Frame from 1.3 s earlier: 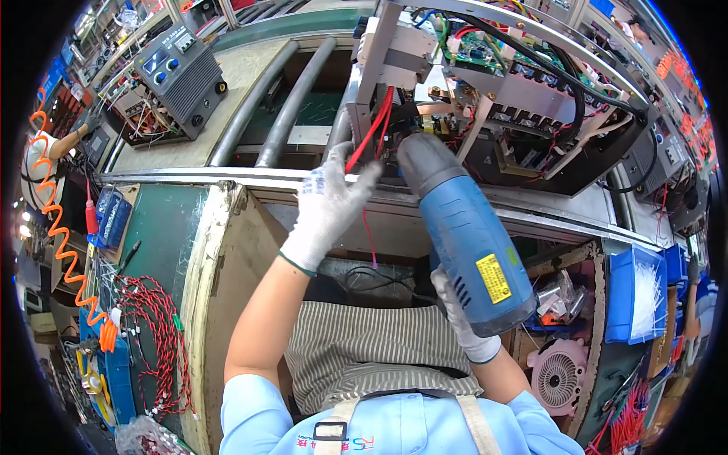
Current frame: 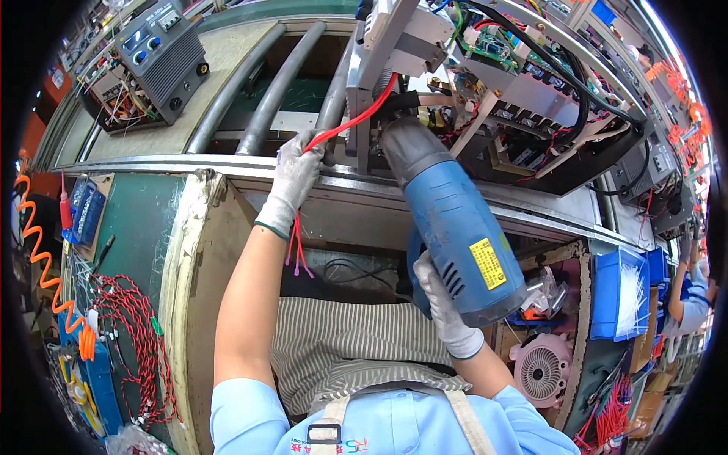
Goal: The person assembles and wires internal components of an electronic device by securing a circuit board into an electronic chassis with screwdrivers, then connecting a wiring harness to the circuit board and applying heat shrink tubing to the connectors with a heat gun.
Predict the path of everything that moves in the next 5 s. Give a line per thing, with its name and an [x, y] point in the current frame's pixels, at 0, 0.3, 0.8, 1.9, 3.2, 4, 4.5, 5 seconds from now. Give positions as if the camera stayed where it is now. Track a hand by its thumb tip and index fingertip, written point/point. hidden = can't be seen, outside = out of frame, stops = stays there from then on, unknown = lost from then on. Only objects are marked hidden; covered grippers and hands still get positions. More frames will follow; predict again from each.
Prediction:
blue heat gun: [455, 225] [444, 225] [445, 227] [446, 230] [510, 213] [519, 209] [497, 213] [481, 217]
red wire bundle: [332, 132] [332, 130] [332, 131] [331, 132] [364, 126] [380, 101] [349, 116] [338, 134]
left hand: [321, 142]/[329, 140] [318, 139]/[324, 142] [319, 141]/[325, 142] [320, 143]/[323, 143] [349, 137]/[350, 128] [348, 134]/[347, 133] [337, 132]/[342, 124] [323, 148]/[328, 139]
right hand: [453, 253]/[428, 263] [444, 257]/[399, 261] [437, 264]/[422, 265] [453, 256]/[424, 265] [469, 265]/[481, 236] [486, 270]/[507, 235] [465, 261]/[475, 238] [446, 261]/[445, 263]

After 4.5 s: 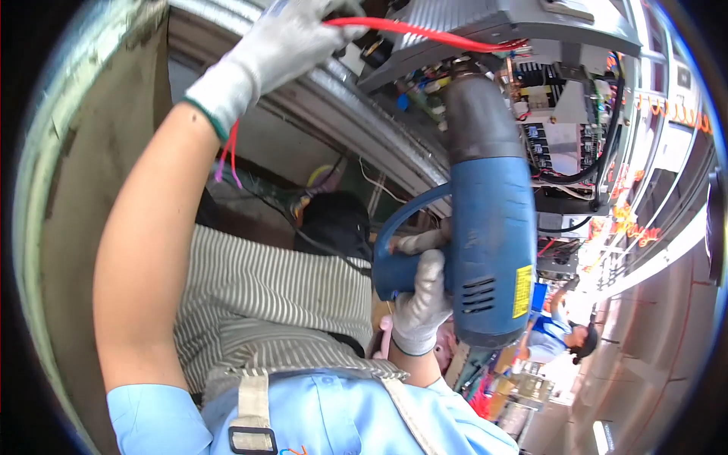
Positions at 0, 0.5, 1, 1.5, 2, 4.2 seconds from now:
blue heat gun: [487, 216] [434, 199] [438, 198] [422, 193] [426, 192] [360, 257]
red wire bundle: [387, 25] [387, 36] [374, 30] [374, 33] [376, 33] [511, 51]
left hand: [350, 31]/[357, 26] [310, 39]/[320, 33] [300, 36]/[304, 34] [309, 37]/[310, 34] [308, 37]/[312, 35] [315, 318]/[365, 258]
right hand: [438, 250]/[445, 227] [384, 231]/[380, 231] [388, 228]/[386, 226] [372, 224]/[372, 221] [377, 217]/[371, 222] [356, 336]/[387, 280]

